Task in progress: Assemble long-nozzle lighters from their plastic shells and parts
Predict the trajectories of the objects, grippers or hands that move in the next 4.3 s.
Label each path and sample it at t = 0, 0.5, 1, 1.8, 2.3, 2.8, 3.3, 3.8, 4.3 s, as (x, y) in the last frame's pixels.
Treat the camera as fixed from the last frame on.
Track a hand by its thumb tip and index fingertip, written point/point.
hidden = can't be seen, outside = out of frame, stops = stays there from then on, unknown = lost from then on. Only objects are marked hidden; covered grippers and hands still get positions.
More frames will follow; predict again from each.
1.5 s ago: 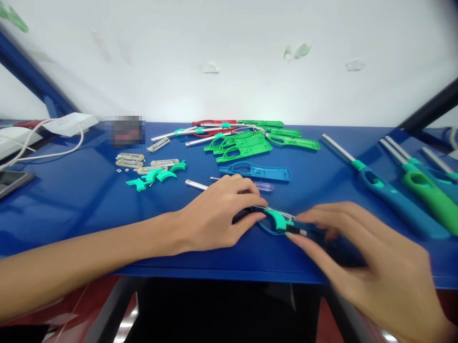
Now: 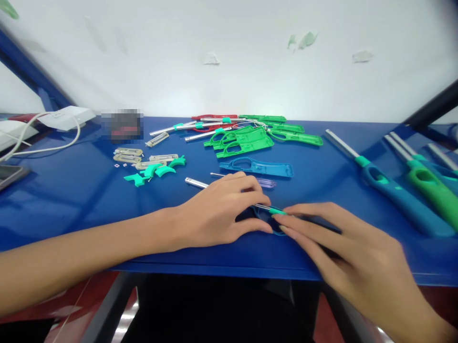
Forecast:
open blue lighter shell with metal nozzle and teal trigger: (271, 217) (272, 218) (275, 217) (276, 217) (276, 217) (275, 217) (276, 219) (283, 221) (283, 222)
left hand: (273, 230)/(270, 207) (273, 229)/(271, 206) (271, 222)/(269, 213) (271, 221)/(270, 210) (271, 220)/(270, 211) (270, 221)/(270, 211) (268, 219)/(279, 207) stops
right hand: (299, 233)/(279, 222) (299, 229)/(282, 221) (298, 230)/(283, 225) (300, 228)/(286, 224) (300, 226)/(287, 223) (298, 228)/(285, 225) (295, 230)/(285, 224) (349, 246)/(326, 237) (336, 251)/(317, 240)

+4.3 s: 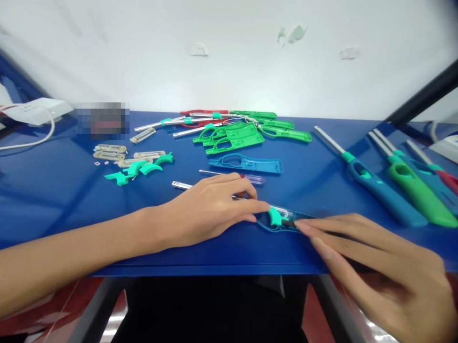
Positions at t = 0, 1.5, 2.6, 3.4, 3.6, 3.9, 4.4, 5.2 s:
open blue lighter shell with metal nozzle and teal trigger: (271, 218) (284, 220) (281, 222) (284, 224) (281, 223) (276, 220) (274, 217) (269, 216)
left hand: (256, 215)/(268, 207) (278, 209)/(268, 212) (281, 210)/(268, 214) (286, 214)/(271, 216) (281, 209)/(275, 212) (280, 213)/(290, 204) (248, 203)/(259, 199) (233, 200)/(257, 208)
right hand: (321, 245)/(303, 235) (317, 242)/(298, 236) (322, 236)/(293, 234) (315, 236)/(293, 233) (316, 235)/(292, 232) (311, 235)/(295, 230) (304, 242)/(295, 214) (287, 245)/(274, 214)

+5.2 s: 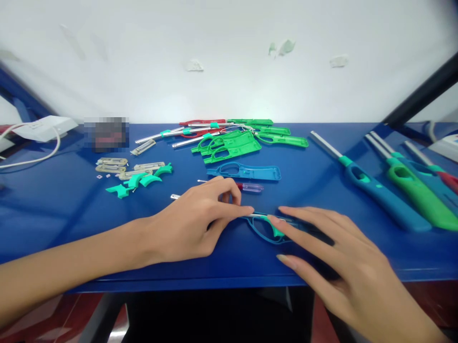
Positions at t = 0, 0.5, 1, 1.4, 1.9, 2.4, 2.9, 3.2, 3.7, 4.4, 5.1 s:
left hand: (231, 210)/(256, 218) (240, 208)/(247, 208) (235, 204)/(241, 210) (237, 207)/(244, 210) (236, 205)/(241, 213) (226, 203)/(237, 214) (238, 210)/(240, 215) (243, 210)/(244, 213) (247, 216)/(257, 209) (250, 222)/(266, 212) (254, 231)/(270, 224)
right hand: (288, 255)/(272, 223) (289, 255)/(274, 223) (288, 254)/(273, 223) (289, 254)/(274, 223) (290, 254)/(274, 223) (289, 252)/(273, 224) (289, 247)/(273, 220) (294, 249)/(281, 217) (296, 242)/(293, 213) (309, 232)/(301, 229) (309, 238)/(301, 239)

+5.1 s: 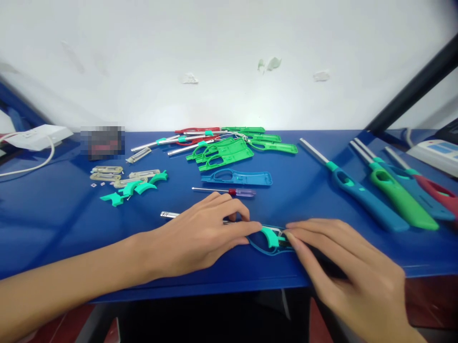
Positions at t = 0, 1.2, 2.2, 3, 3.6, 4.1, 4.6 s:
open blue lighter shell with metal nozzle and teal trigger: (265, 237) (246, 239) stops
small clear lighter gas tank: (144, 173) (144, 173) (144, 181) (176, 152) (229, 182) (223, 184) (221, 185)
left hand: (246, 236)/(261, 228) (142, 149)/(150, 156) (123, 189)/(126, 183) (111, 172)/(104, 176) (208, 189)/(204, 194) (199, 180)/(201, 183) (200, 182)/(196, 195)
right hand: (299, 241)/(290, 242) (249, 179)/(241, 171) (141, 186)/(139, 171) (174, 156)/(176, 152) (225, 187)/(223, 181) (221, 188)/(218, 182) (219, 188)/(217, 183)

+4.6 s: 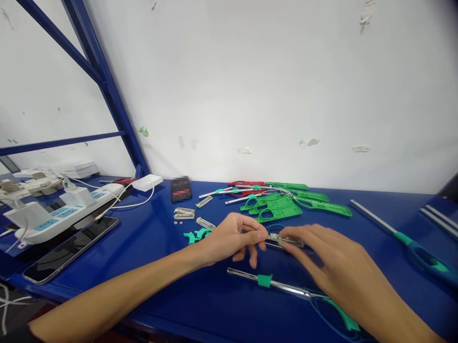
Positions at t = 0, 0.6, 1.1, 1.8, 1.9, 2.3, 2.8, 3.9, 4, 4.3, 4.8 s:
small clear lighter gas tank: (286, 240) (285, 243) (280, 244) (274, 244) (273, 245) (272, 244) (272, 245) (276, 239) stops
left hand: (278, 237)/(265, 246) (277, 238)/(265, 245) (279, 240)/(263, 248) (273, 232)/(258, 241) (272, 232)/(258, 242) (280, 235)/(259, 243) (279, 235)/(260, 243) (273, 234)/(265, 240) (273, 233)/(265, 240) (271, 232)/(268, 237) (270, 230)/(268, 235)
right hand: (288, 243)/(282, 237) (287, 246)/(281, 239) (288, 247)/(275, 236) (286, 257)/(271, 243) (289, 259)/(271, 246) (292, 260)/(269, 247) (290, 257)/(268, 247) (283, 251)/(272, 238) (283, 251)/(272, 238) (283, 252)/(272, 240) (283, 251)/(273, 244)

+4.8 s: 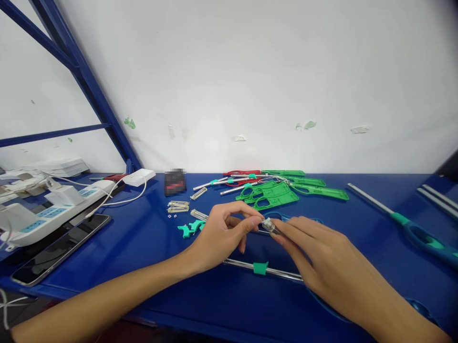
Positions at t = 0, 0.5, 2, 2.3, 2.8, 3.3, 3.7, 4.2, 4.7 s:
open blue lighter shell with metal nozzle and teal trigger: (310, 289) (310, 289) (310, 289) (310, 289) (310, 289) (310, 289) (310, 289) (370, 293) (416, 311)
small clear lighter gas tank: (270, 227) (271, 227) (269, 235) (269, 235) (271, 234) (285, 216) outside (412, 302) (409, 309)
left hand: (264, 218)/(263, 223) (264, 217)/(262, 224) (267, 234)/(264, 233) (268, 235)/(264, 234) (268, 233)/(264, 233) (262, 208)/(268, 221) (270, 236)/(271, 248) (331, 268)/(339, 276) (320, 283)/(345, 295)
right hand: (278, 239)/(268, 232) (278, 239)/(269, 234) (282, 244)/(269, 243) (281, 244)/(269, 245) (280, 245)/(269, 242) (290, 226)/(280, 212) outside/(452, 235) (440, 312)/(404, 301) (433, 315)/(399, 301)

